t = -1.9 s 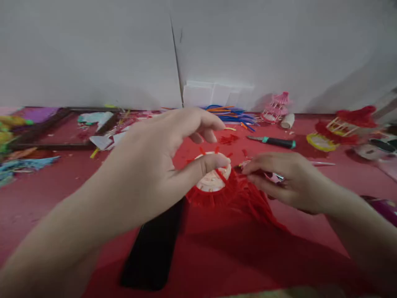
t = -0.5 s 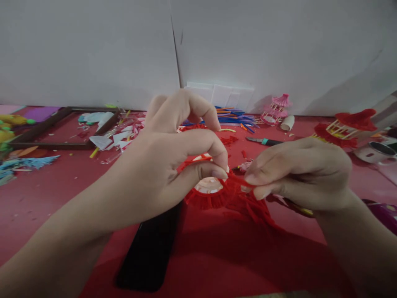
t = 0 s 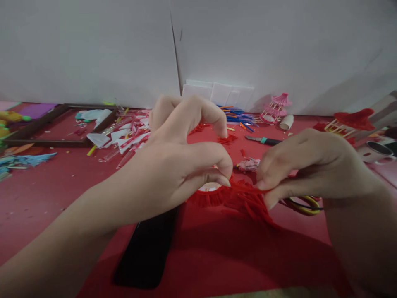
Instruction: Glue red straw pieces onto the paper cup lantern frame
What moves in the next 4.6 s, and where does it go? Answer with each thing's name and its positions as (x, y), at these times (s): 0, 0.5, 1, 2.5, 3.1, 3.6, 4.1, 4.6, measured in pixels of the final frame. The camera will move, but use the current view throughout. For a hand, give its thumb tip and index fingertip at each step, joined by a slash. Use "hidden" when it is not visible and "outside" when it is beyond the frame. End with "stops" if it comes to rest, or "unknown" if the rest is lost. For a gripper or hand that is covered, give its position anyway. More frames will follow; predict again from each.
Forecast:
round lantern frame with red fringe: (209, 187) (209, 187) (209, 187) (207, 177) stops
short red straw piece: (244, 185) (236, 177) (225, 163) (221, 164) (220, 163) (220, 163) (222, 167) (221, 167)
left hand: (216, 156)/(218, 176) (214, 158)/(215, 144) (195, 131)/(202, 122) (203, 159)/(210, 151) (202, 160)/(210, 152) (204, 159)/(211, 150) (205, 163)/(212, 153) (205, 166)/(215, 153)
right hand: (264, 211)/(267, 201) (237, 186)/(236, 188) (232, 164)/(231, 170) (226, 165)/(225, 168) (217, 162)/(222, 168) (214, 163)/(223, 166) (232, 182)/(226, 171) (235, 176)/(231, 180)

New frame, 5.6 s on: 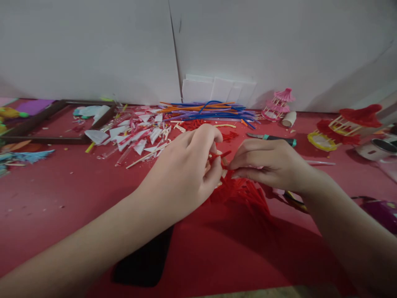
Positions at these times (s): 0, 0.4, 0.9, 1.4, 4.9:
round lantern frame with red fringe: (220, 175) (221, 176) (222, 176) (207, 170) (212, 174)
pink hot glue gun: hidden hidden hidden (262, 166) (275, 185)
short red straw piece: (226, 165) (225, 165) (226, 165) (213, 169) (213, 169)
left hand: (212, 157)/(218, 150) (210, 156)/(218, 151) (210, 159)/(218, 152) (208, 194)/(215, 142) (213, 181)/(212, 164)
right hand: (233, 173)/(231, 176) (238, 174)/(234, 177) (238, 172)/(233, 178) (259, 164)/(272, 168) (264, 186)/(264, 190)

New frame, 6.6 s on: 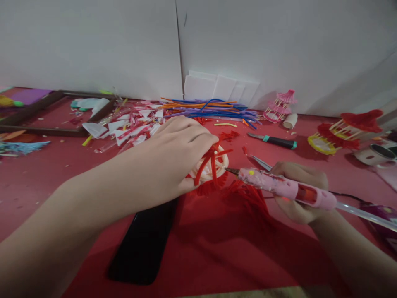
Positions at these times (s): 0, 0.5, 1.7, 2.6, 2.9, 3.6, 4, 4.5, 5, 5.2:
pink hot glue gun: (284, 187) (285, 143) (251, 156) stops
short red straw piece: hidden hidden (260, 186) (250, 151) (241, 155) (238, 179) (239, 164) (240, 150) (230, 162) (228, 162)
left hand: (193, 170)/(211, 156) (205, 167)/(215, 134) (214, 119)/(207, 83) (231, 151)/(229, 153) (232, 147)/(230, 160) (216, 159)/(212, 169) (219, 146)/(216, 148) (216, 140)/(215, 142) (213, 207)/(212, 138) (217, 216)/(206, 136)
right hand: (274, 189)/(276, 192) (271, 159)/(281, 172) (253, 184)/(256, 189) (238, 149)/(236, 159) (241, 155)/(242, 164) (244, 197)/(251, 196) (245, 167)/(244, 175) (263, 145)/(252, 158) (244, 171)/(239, 177) (240, 173)/(235, 178)

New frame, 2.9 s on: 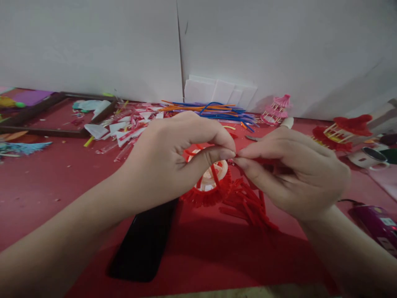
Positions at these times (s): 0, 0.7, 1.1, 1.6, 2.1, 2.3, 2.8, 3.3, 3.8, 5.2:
short red straw piece: (238, 156) (235, 179) (236, 165) (237, 152) (228, 163) (226, 163) (226, 162) (224, 164) (223, 165) (219, 161)
left hand: (229, 149)/(228, 161) (215, 160)/(211, 169) (217, 148)/(215, 150) (215, 142)/(214, 144) (212, 205)/(211, 140) (215, 215)/(205, 139) (198, 214)/(203, 157) (193, 217)/(203, 157) (199, 215)/(208, 160) (202, 212)/(208, 158)
right hand: (238, 156)/(239, 164) (240, 195)/(247, 194) (242, 168)/(240, 175) (258, 147)/(247, 159) (241, 172)/(236, 177) (238, 174)/(232, 178) (239, 172)/(237, 180) (242, 173)/(232, 173) (238, 174)/(228, 175) (221, 160)/(224, 168)

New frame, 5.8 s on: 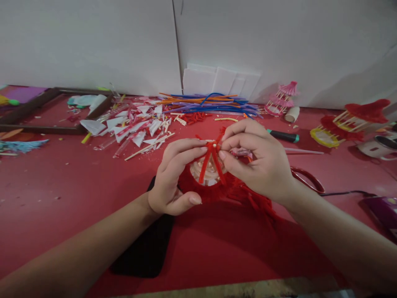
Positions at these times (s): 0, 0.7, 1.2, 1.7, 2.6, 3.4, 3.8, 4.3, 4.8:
round lantern frame with red fringe: (207, 169) (209, 169) (209, 169) (208, 169) (207, 166) (208, 164) (200, 161) (206, 168) (206, 169)
pink hot glue gun: (246, 154) (246, 154) (246, 154) (246, 154) hidden (255, 154) (284, 136) (286, 171) (271, 191)
short red straw piece: (221, 153) (227, 159) (225, 158) (224, 158) (226, 157) hidden hidden (221, 161) (221, 161)
left hand: (205, 209)/(212, 153) (205, 208)/(212, 153) (204, 207)/(210, 153) (204, 204)/(209, 151) (207, 198)/(188, 137) (208, 187)/(188, 146) (205, 181)/(178, 139) (208, 181)/(183, 141) (203, 184)/(186, 146)
right hand: (222, 152)/(222, 156) (235, 169)/(235, 155) (243, 166)/(232, 167) (242, 165)/(231, 168) (232, 168)/(223, 154) (257, 167)/(265, 170) (272, 152)/(274, 157) (258, 173)/(253, 167) (254, 183)/(247, 176)

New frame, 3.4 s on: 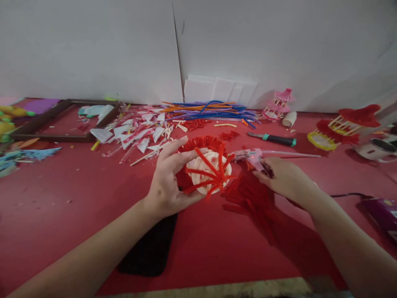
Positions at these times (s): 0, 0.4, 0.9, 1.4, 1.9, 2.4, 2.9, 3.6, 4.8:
pink hot glue gun: (254, 158) (280, 140) (282, 174) (267, 193) (261, 194) (262, 193) (265, 195) (279, 194) (279, 148)
left hand: (209, 190)/(189, 153) (206, 184)/(180, 146) (208, 185)/(184, 147) (203, 187)/(188, 152) (205, 187)/(188, 152) (204, 188)/(189, 152) (205, 187)/(188, 152) (206, 187)/(183, 152) (207, 183)/(184, 150)
right hand: (256, 171)/(264, 173) (270, 156)/(272, 160) (256, 177)/(251, 171) (252, 186)/(245, 179) (252, 185)/(247, 183) (252, 183)/(250, 182) (255, 185)/(253, 185) (270, 188)/(267, 189) (266, 163)/(270, 168)

